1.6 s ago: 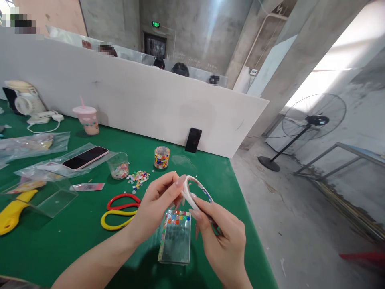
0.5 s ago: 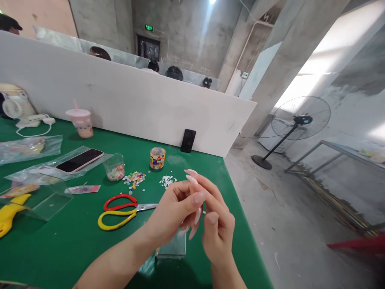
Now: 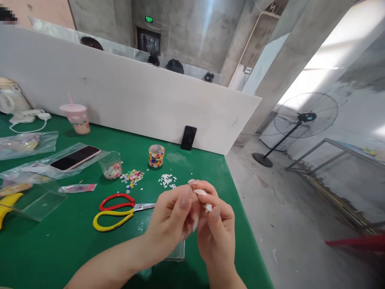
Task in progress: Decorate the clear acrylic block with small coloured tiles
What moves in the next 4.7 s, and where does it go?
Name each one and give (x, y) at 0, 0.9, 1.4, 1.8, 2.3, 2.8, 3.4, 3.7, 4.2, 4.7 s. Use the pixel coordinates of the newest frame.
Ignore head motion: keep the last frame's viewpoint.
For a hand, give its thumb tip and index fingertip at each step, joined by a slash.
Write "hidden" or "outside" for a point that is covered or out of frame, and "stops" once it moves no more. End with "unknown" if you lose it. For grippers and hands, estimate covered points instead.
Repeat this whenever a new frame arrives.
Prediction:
left hand: (193, 191)/(190, 224) (195, 218)/(199, 227) (194, 216)/(199, 224) (193, 212)/(195, 225) (194, 210)/(197, 221) (188, 208)/(195, 218) (191, 212)/(199, 229) (190, 213)/(198, 228) (166, 170)/(163, 178) (166, 182)/(166, 179)
right hand: (212, 208)/(199, 200) (214, 207)/(193, 196) (212, 207)/(193, 196) (208, 208)/(192, 195) (210, 206)/(194, 195) (203, 199)/(199, 212) (208, 199)/(208, 233) (210, 192)/(213, 233) (186, 197)/(192, 215) (176, 221)/(180, 229)

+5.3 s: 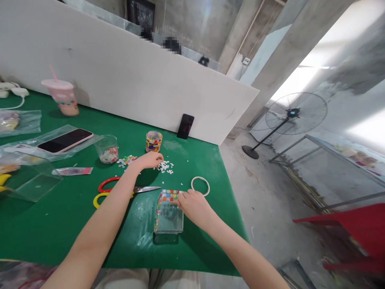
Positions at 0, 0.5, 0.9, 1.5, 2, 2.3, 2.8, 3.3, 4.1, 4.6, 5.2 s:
left hand: (165, 164)/(163, 163) (167, 165)/(165, 164) (171, 169)/(171, 168) (172, 174)/(178, 180) (172, 174)/(177, 181) (165, 169)/(172, 177) (140, 163)/(138, 164) (164, 164)/(163, 164) (145, 163)/(142, 160) (141, 169)/(139, 172) (154, 164)/(153, 173)
right hand: (173, 203)/(181, 205) (169, 204)/(182, 205) (180, 200)/(185, 183) (172, 198)/(171, 191) (173, 197)/(171, 193) (171, 196)/(171, 188) (193, 188)/(180, 184) (188, 185)/(182, 185) (189, 176)/(188, 171) stops

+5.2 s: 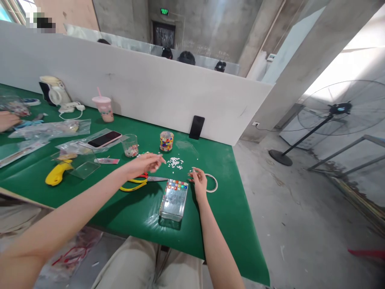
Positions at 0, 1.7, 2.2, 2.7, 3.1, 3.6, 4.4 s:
left hand: (160, 154)/(161, 162) (138, 161)/(137, 159) (139, 161)/(138, 158) (146, 166)/(144, 161) (145, 166)/(144, 161) (146, 165)/(144, 161) (159, 157)/(157, 158)

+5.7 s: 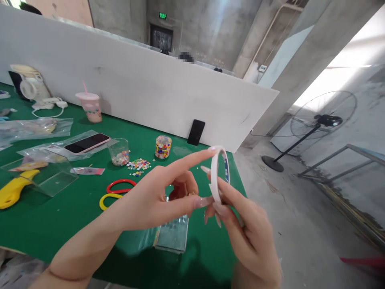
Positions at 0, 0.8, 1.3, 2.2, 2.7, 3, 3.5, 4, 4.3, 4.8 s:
white double-sided tape roll: (220, 177) (226, 199) (226, 206) (225, 219) (226, 223) (231, 223) (224, 216) (223, 202) (205, 169) (192, 214)
small amber tile: (192, 194) (196, 207) (196, 213) hidden hidden hidden hidden hidden hidden (198, 204)
left hand: (201, 198)/(217, 150) (200, 214)/(205, 212) (206, 215)/(204, 219) (213, 229)/(214, 226) (215, 230)/(215, 230) (211, 226)/(215, 236) (205, 209)/(233, 209) (156, 139)/(157, 123) (179, 170)/(187, 156) (199, 191)/(216, 181)
right hand: (216, 208)/(212, 181) (235, 226)/(218, 203) unknown

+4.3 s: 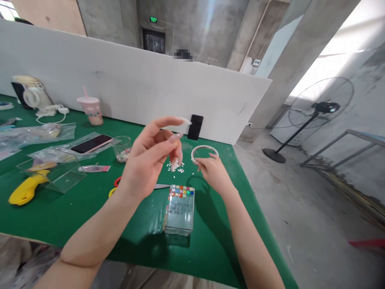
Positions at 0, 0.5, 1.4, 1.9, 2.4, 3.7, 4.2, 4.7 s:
white double-sided tape roll: (205, 156) (195, 177) stops
small amber tile: hidden (197, 167) (220, 174) (216, 172) (214, 174) (224, 188) stops
left hand: (178, 140)/(184, 126) (197, 157)/(211, 145) (208, 189)/(211, 195) (204, 184)/(209, 194) (199, 182)/(200, 198) (214, 196)/(205, 214) (223, 192)/(216, 224) (218, 194)/(214, 223)
right hand: (197, 164)/(193, 167) (212, 177)/(202, 155) (224, 174)/(207, 167) (225, 177)/(210, 162) (214, 169)/(203, 168) (227, 180)/(220, 204) (227, 183)/(210, 198) (230, 182)/(208, 211)

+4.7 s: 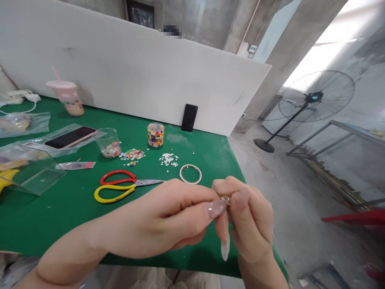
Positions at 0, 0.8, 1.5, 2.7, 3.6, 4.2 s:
small amber tile: (226, 199) (226, 195) (223, 194) (217, 186) hidden hidden
left hand: (219, 202)/(215, 241) (221, 200)/(218, 236) (217, 200)/(213, 229) (205, 192)/(208, 222) (175, 157)/(173, 156) (172, 147)/(172, 149)
right hand: (235, 190)/(206, 223) (232, 183)/(217, 228) (231, 185)/(225, 221) (223, 173)/(218, 209) (179, 188)/(187, 196) (173, 197)/(186, 193)

